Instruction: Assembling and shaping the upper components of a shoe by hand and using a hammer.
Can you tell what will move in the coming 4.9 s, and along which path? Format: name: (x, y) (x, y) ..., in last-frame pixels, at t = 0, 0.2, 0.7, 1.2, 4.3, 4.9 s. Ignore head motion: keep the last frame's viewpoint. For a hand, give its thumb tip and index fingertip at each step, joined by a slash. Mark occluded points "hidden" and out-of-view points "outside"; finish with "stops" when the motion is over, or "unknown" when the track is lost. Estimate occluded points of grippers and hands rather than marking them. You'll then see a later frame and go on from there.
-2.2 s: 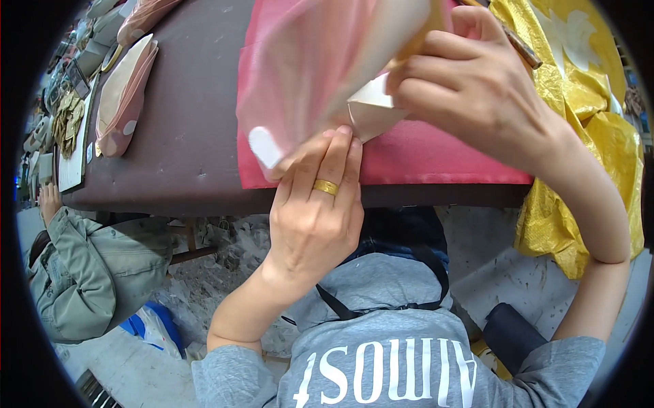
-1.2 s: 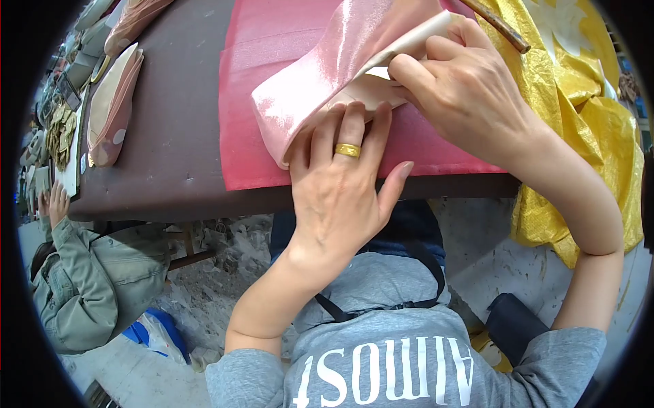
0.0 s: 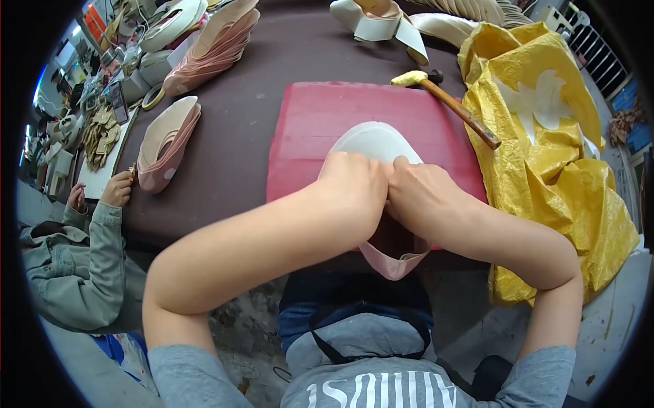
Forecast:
pink shoe upper with beige lining: (380, 163) (378, 188) (371, 179) (364, 185) (382, 176) (384, 196)
left hand: (358, 207)/(351, 195) (350, 199)/(340, 196) (332, 190)/(329, 181) (335, 209)/(332, 153) (383, 209)/(370, 167) (368, 226)/(370, 196)
right hand: (392, 196)/(399, 192) (404, 190)/(407, 187) (412, 185)/(409, 161) (370, 169)/(369, 153) (393, 154)/(411, 152) (402, 173)/(412, 169)

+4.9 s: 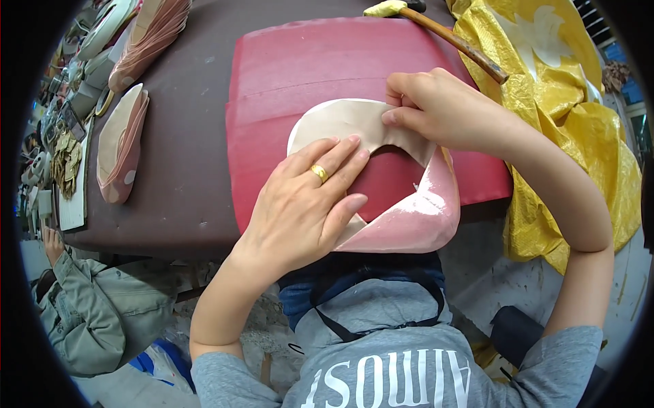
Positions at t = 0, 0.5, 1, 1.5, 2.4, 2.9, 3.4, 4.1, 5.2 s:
pink shoe upper with beige lining: (378, 153) (389, 155) (390, 156) (392, 154) (361, 101) (370, 116) (349, 148) (347, 167) (332, 139)
left hand: (365, 195)/(360, 156) (372, 183)/(373, 142) (376, 178)/(388, 141) (369, 158)/(384, 130) (312, 200)/(316, 196) (315, 193)/(335, 177) (285, 207)/(302, 183) (256, 224)/(273, 198) (293, 213)/(317, 196)
right hand: (395, 122)/(406, 115) (405, 131)/(415, 124) (423, 147)/(414, 127) (428, 149)/(390, 100) (386, 162)/(367, 152) (374, 184)/(356, 163) (388, 197)/(362, 178) (399, 230)/(376, 185) (354, 180)/(375, 126)

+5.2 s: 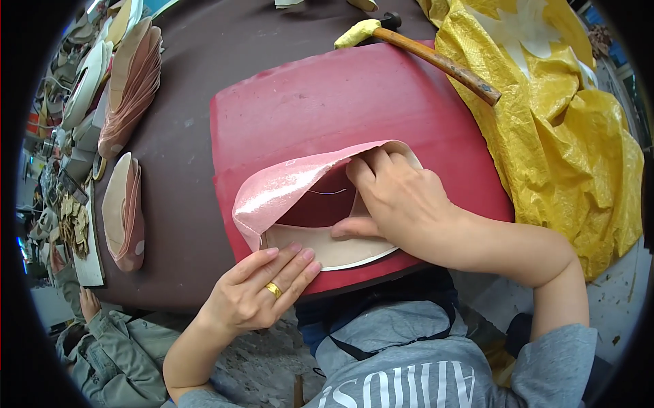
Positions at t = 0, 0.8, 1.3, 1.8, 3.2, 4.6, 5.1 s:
pink shoe upper with beige lining: (322, 199) (356, 196) (315, 169) (239, 109) (345, 143) (321, 165) (221, 214)
left hand: (296, 277)/(314, 260) (316, 211)/(339, 172) (269, 145)/(280, 124) (235, 241)/(214, 208) (313, 259)/(322, 229) (341, 279)/(353, 253) (282, 244)/(305, 242)
right hand: (349, 234)/(364, 174) (373, 247)/(367, 179) (351, 179)/(351, 146) (462, 285)/(468, 246) (413, 243)/(388, 215) (402, 240)/(387, 239) (370, 262)/(354, 266)

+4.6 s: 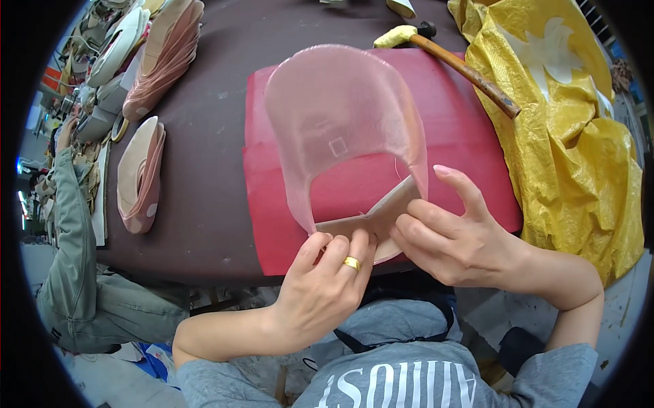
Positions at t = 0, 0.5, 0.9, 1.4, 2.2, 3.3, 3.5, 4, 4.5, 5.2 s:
pink shoe upper with beige lining: (349, 148) (250, 178) (229, 178) (218, 241) (236, 298) (369, 184) (357, 195) (346, 181) (346, 180) (371, 199)
wooden-handled hammer with yellow-wrapped head: (456, 64) (456, 64) (456, 64) (456, 64) (456, 64) (431, 24) (372, 130) (391, 168) (428, 165) (494, 246)
left hand: (352, 259)/(368, 235) (301, 218)/(323, 220) (310, 233)/(314, 224) (319, 257)/(330, 250) (308, 253)/(316, 239) (269, 129)/(289, 109) (232, 134)/(265, 105) (213, 133)/(262, 100) (294, 214)/(299, 147) (363, 285)/(379, 279)
right hand: (415, 228)/(402, 224) (387, 240)/(374, 240) (386, 236)/(381, 226) (380, 235)/(378, 231) (371, 236)/(368, 231) (449, 48)/(445, 36) (415, 150)/(376, 110) (418, 192)/(384, 161) (444, 197)/(429, 167) (464, 250)/(457, 222)

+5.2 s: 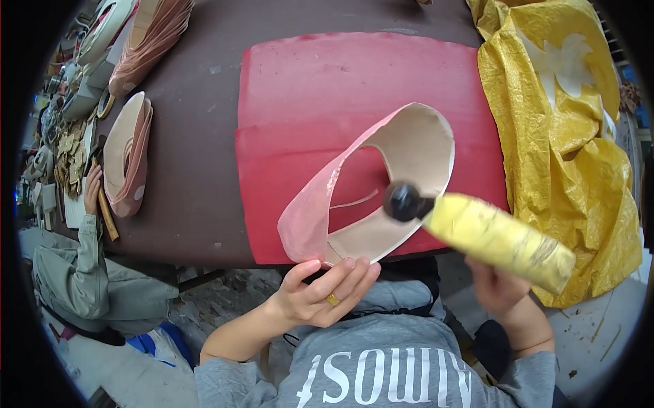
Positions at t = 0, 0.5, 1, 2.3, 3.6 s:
pink shoe upper with beige lining: (368, 184) (374, 189) (355, 173) (258, 121) (203, 173)
wooden-handled hammer with yellow-wrapped head: (485, 240) (427, 276) (422, 220) (390, 203) (459, 105)
left hand: (357, 268)/(373, 263) (355, 276)/(367, 271) (369, 245)/(386, 234) (241, 201)/(229, 185) (234, 249)/(234, 243)
right hand: (456, 240)/(451, 214) (418, 260)/(403, 236) (439, 231)/(428, 197) (399, 219)/(371, 182) (460, 135)/(465, 91)

